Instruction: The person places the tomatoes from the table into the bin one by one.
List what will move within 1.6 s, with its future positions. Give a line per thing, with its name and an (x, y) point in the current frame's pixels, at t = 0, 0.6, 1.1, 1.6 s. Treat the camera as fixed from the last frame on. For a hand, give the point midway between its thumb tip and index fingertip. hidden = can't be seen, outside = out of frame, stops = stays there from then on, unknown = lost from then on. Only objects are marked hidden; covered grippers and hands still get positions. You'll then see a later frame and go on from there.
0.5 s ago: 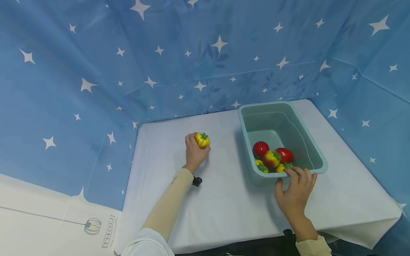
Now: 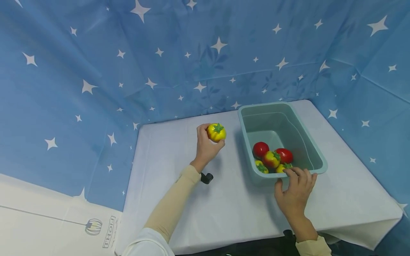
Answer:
yellow toy tomato with green stem: (217, 132) (238, 129) (240, 130) (251, 129)
left hand: (220, 132) (243, 127) (246, 130) (254, 127)

